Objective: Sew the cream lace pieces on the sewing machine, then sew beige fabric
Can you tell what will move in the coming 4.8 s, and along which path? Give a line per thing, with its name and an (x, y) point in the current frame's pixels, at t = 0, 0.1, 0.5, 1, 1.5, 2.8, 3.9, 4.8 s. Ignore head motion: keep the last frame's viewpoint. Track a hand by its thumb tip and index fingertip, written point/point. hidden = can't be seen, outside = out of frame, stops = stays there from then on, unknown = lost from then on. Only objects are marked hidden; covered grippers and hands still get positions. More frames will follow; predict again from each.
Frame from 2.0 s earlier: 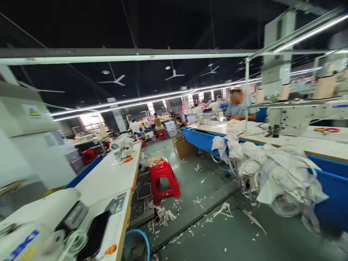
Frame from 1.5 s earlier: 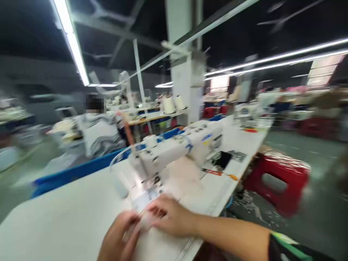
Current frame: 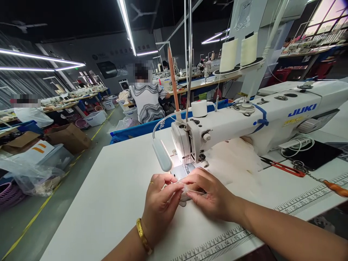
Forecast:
sheer cream fabric piece: (186, 192) (186, 192) (192, 198) (198, 209) (199, 200) (197, 194) (195, 190) (193, 187)
left hand: (175, 186)/(185, 185) (176, 187)/(186, 185) (184, 194)/(189, 197) (191, 194)/(189, 199) (189, 187)/(191, 195) (187, 181)/(193, 178) (189, 186)/(196, 190) (185, 179)/(192, 181)
right hand: (191, 190)/(184, 186) (191, 190)/(181, 186) (195, 197)/(198, 202) (199, 187)/(202, 189) (199, 179)/(199, 184) (199, 175)/(196, 178) (200, 201)/(207, 197) (196, 195)/(196, 187)

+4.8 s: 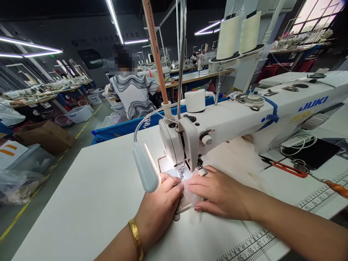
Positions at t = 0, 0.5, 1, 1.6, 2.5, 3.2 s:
sheer cream fabric piece: (188, 197) (187, 196) (185, 195) (182, 188) (185, 189) (186, 191)
left hand: (178, 188)/(186, 190) (177, 190)/(186, 192) (175, 185)/(183, 186) (180, 186)/(174, 182) (183, 199)/(189, 198) (177, 198)/(188, 200)

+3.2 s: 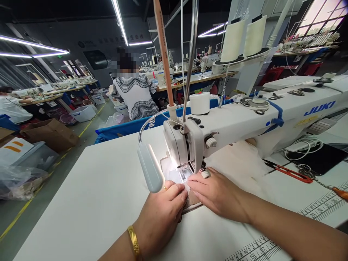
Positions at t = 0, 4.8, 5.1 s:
sheer cream fabric piece: (188, 193) (203, 213) outside
left hand: (179, 199)/(190, 201) (181, 208)/(183, 194) (158, 248)/(170, 227)

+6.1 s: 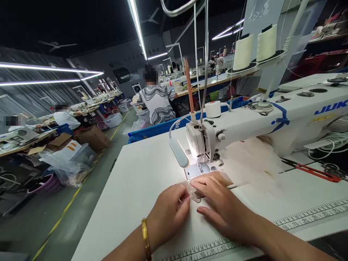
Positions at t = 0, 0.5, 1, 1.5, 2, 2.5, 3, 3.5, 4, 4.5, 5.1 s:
sheer cream fabric piece: (192, 191) (164, 196) (160, 189) (144, 178) stops
sheer cream fabric piece: hidden hidden hidden hidden (236, 160) (221, 177) (224, 184) (213, 181) (225, 225) (213, 204) (214, 198)
left hand: (189, 199)/(186, 206) (155, 173)/(151, 175) (154, 177)/(154, 169) (153, 168)/(153, 161) (186, 203)/(193, 197) (210, 190)/(209, 171) (221, 194)/(213, 195) (198, 191)/(197, 197) (238, 226)/(220, 211) (213, 186)/(199, 192) (208, 178)/(200, 190)
right hand: (198, 206)/(191, 187) (160, 180)/(162, 175) (170, 186)/(166, 181) (254, 200)/(244, 196) (244, 166)/(237, 168) (231, 185)/(229, 178) (238, 181)/(238, 192) (252, 165)/(243, 165) (221, 225)/(209, 199) (210, 192)/(215, 190) (204, 178)/(206, 178)

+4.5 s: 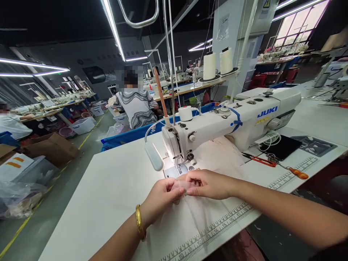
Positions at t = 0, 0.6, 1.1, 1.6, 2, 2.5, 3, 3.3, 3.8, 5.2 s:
sheer cream fabric piece: (190, 204) (191, 198) (193, 200) (192, 201) (193, 201) (190, 204) (191, 199) (191, 197) (191, 195) (182, 173)
left hand: (189, 187)/(178, 195) (186, 180)/(179, 193) (186, 181)/(180, 186) (186, 182)/(179, 188) (186, 180)/(182, 185) (179, 181)/(179, 183) (182, 182)/(187, 184) (181, 185)/(185, 180) (182, 184)/(184, 179) (176, 179)/(178, 185)
right hand: (188, 193)/(192, 190) (182, 181)/(184, 181) (185, 181)/(187, 183) (186, 183)/(188, 185) (187, 184)/(188, 184) (188, 180)/(188, 181) (188, 177)/(189, 184) (191, 174)/(188, 180) (190, 171)/(185, 175) (188, 165)/(189, 176)

